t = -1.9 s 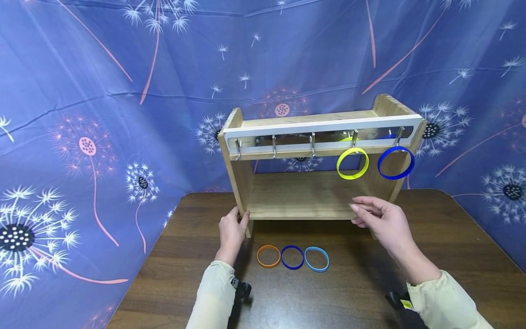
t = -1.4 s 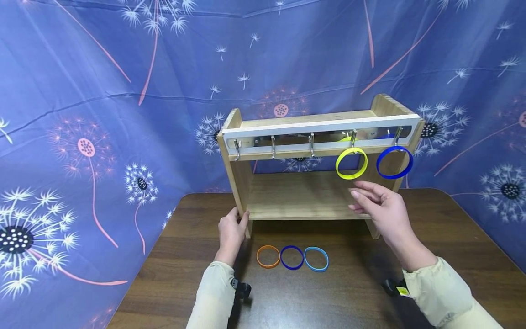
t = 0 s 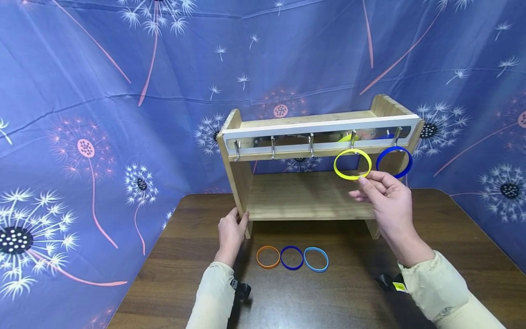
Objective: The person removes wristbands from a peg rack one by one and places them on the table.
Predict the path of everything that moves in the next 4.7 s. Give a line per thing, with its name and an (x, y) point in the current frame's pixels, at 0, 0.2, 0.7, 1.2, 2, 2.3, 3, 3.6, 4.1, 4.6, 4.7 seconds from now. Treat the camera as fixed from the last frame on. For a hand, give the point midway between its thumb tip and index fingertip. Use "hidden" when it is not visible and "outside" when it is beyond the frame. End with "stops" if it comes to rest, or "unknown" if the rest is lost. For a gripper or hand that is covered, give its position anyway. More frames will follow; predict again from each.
yellow wristband: (353, 164) (353, 165) (355, 167) (353, 177) (351, 211) (350, 223) (346, 248) (341, 260) stops
right hand: (367, 178) (370, 178) (373, 182) (372, 192) (370, 224) (369, 234) (366, 254) (361, 264) (363, 268) (366, 267) (367, 266)

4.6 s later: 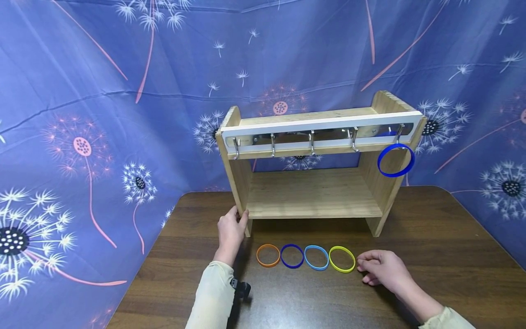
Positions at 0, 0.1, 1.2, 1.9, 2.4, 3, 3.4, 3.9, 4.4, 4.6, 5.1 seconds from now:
dark blue wristband: (396, 160) (396, 160) (396, 160) (396, 160) (396, 160) (398, 160) (399, 164) (387, 191) (377, 214) (377, 221) (373, 240)
right hand: (367, 266) (367, 264) (397, 209) (409, 182) (411, 175) (418, 171) (423, 173) (411, 198) (400, 221) (400, 228) (395, 245)

